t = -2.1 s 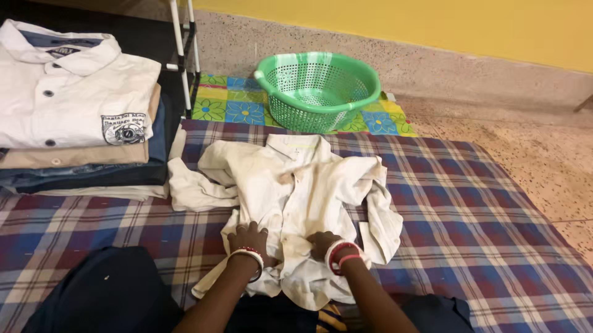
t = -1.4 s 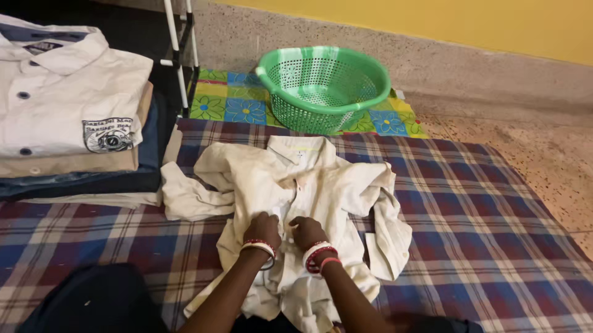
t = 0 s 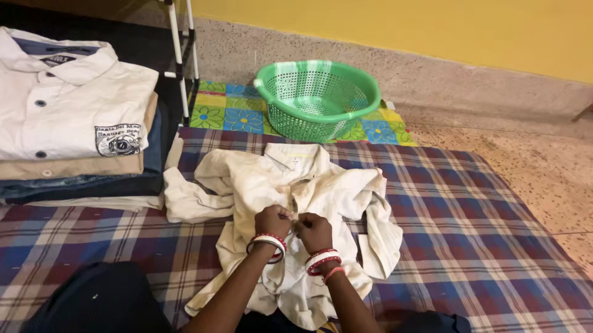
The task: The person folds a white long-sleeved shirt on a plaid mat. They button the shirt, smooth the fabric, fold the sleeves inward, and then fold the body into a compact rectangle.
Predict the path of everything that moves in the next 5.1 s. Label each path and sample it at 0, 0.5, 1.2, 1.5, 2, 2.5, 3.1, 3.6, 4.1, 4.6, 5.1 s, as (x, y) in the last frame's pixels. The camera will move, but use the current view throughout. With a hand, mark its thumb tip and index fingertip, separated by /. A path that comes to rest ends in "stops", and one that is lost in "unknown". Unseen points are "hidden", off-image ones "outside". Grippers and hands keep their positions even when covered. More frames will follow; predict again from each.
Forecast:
left hand: (287, 216)/(288, 214) (296, 212)/(292, 211) (291, 218)/(282, 213) (290, 220)/(284, 212) (286, 234)/(280, 208) (279, 224)/(278, 219) (280, 222)/(280, 222) (292, 206)/(289, 205) (296, 203)/(292, 206) (294, 206)/(290, 206) (295, 209)/(291, 206)
right hand: (297, 223)/(297, 224) (300, 217)/(300, 221) (298, 222)/(299, 224) (303, 217)/(299, 222) (303, 229)/(302, 212) (304, 229)/(304, 222) (294, 221)/(301, 222) (295, 209)/(300, 209) (300, 208)/(301, 207) (298, 208)/(299, 211) (309, 206)/(306, 213)

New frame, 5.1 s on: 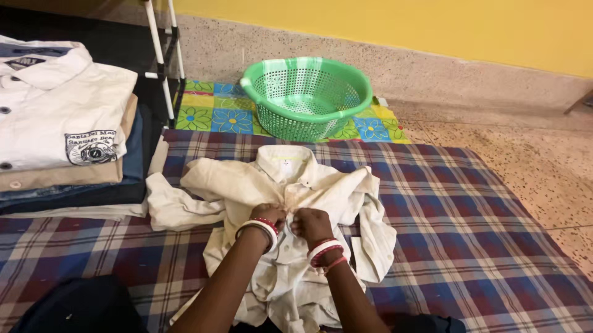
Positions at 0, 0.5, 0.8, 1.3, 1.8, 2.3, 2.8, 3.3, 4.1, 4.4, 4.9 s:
left hand: (286, 212)/(282, 210) (271, 232)/(269, 220) (271, 223)/(269, 220) (271, 215)/(267, 218) (275, 207)/(276, 202) (277, 209)/(276, 207) (280, 192)/(281, 192) (291, 194)/(289, 192) (292, 204)/(290, 202) (293, 205)/(292, 202) (298, 210)/(294, 206)
right hand: (299, 210)/(296, 217) (299, 236)/(299, 225) (302, 225)/(299, 219) (295, 222)/(296, 214) (288, 206)/(290, 205) (291, 209)/(292, 210) (299, 198)/(299, 200) (298, 201)/(306, 205) (303, 211)/(300, 214) stops

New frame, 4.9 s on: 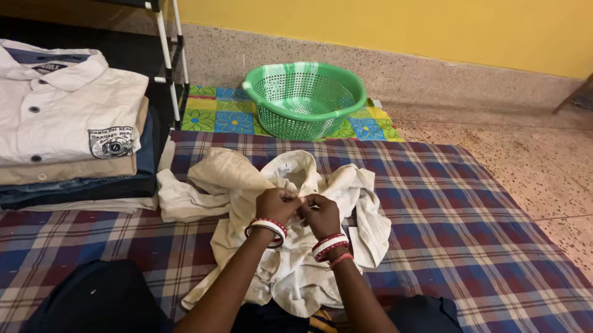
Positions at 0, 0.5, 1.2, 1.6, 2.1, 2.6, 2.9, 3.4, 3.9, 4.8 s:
left hand: (298, 200)/(294, 197) (291, 203)/(290, 200) (287, 213)/(284, 211) (285, 206)/(281, 206) (287, 206)/(279, 208) (291, 204)/(288, 202) (295, 204)/(289, 196) (286, 195)/(279, 191) (293, 199)/(291, 199) (297, 190)/(294, 189)
right hand: (301, 204)/(300, 207) (298, 205)/(297, 211) (302, 217)/(300, 217) (308, 203)/(308, 215) (305, 205)/(308, 208) (303, 206)/(308, 197) (307, 202)/(311, 202) (301, 202)/(306, 210) (300, 201)/(305, 208) (302, 193)/(302, 193)

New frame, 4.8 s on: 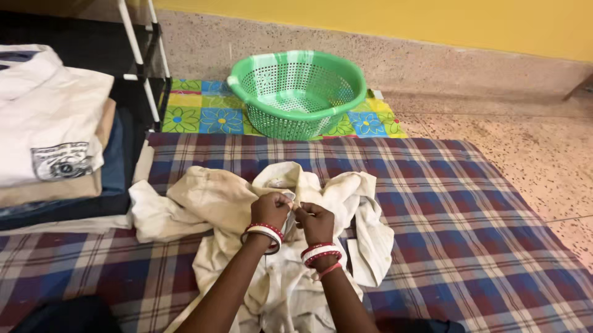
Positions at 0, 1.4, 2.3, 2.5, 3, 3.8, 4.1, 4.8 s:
white long-sleeved shirt: (283, 239) (266, 255) (267, 253) (267, 252) (267, 252) (273, 250) (274, 249) (270, 252)
left hand: (291, 203)/(287, 201) (269, 239)/(262, 236) (257, 239)/(250, 233) (257, 240)/(256, 234) (259, 236)/(258, 232) (243, 234)/(239, 214) (230, 243)/(232, 236) (216, 215)/(215, 205)
right hand: (296, 207)/(297, 206) (267, 247)/(271, 240) (265, 241)/(272, 249) (273, 239)/(267, 248) (269, 243)/(269, 247) (303, 217)/(309, 191) (303, 239)/(310, 222) (305, 225)/(313, 221)

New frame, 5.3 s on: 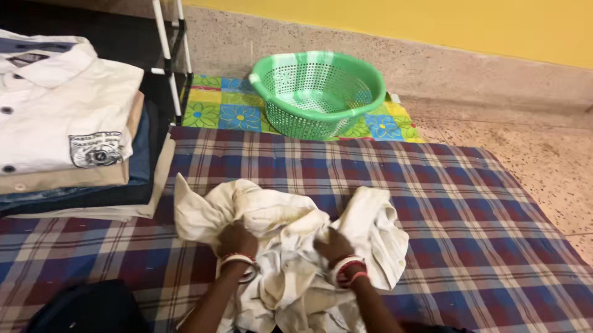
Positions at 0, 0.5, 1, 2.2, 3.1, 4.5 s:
white long-sleeved shirt: (291, 248) (344, 216) (356, 190) (304, 210) (297, 202) (296, 197)
left hand: (246, 235)/(243, 230) (345, 177)/(337, 177) (330, 153)/(326, 146) (230, 202)/(210, 191) (292, 210)/(291, 197) (240, 225)/(245, 203)
right hand: (310, 238)/(327, 223) (366, 193)/(373, 188) (376, 212)/(380, 213) (246, 248)/(240, 226) (321, 238)/(328, 212) (346, 257)/(347, 234)

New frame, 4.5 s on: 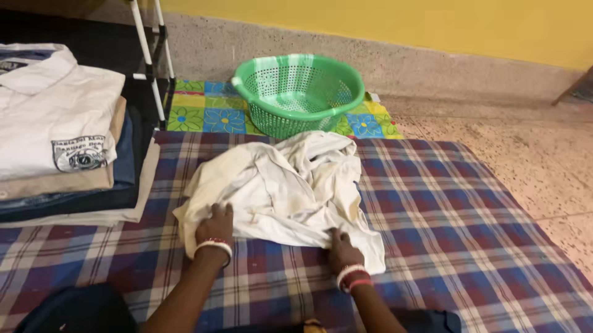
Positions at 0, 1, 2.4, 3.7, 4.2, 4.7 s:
white long-sleeved shirt: (278, 196) (269, 180) (275, 220) (269, 221) (274, 220) (278, 218)
left hand: (222, 227)/(227, 205) (214, 213)/(215, 212) (277, 251)/(268, 235) (310, 237)/(300, 215) (301, 248)/(297, 227) (236, 235)/(234, 215)
right hand: (329, 253)/(331, 231) (336, 222)/(341, 214) (338, 232)/(340, 225) (379, 188)/(388, 184) (304, 237)/(307, 218) (288, 246)/(290, 242)

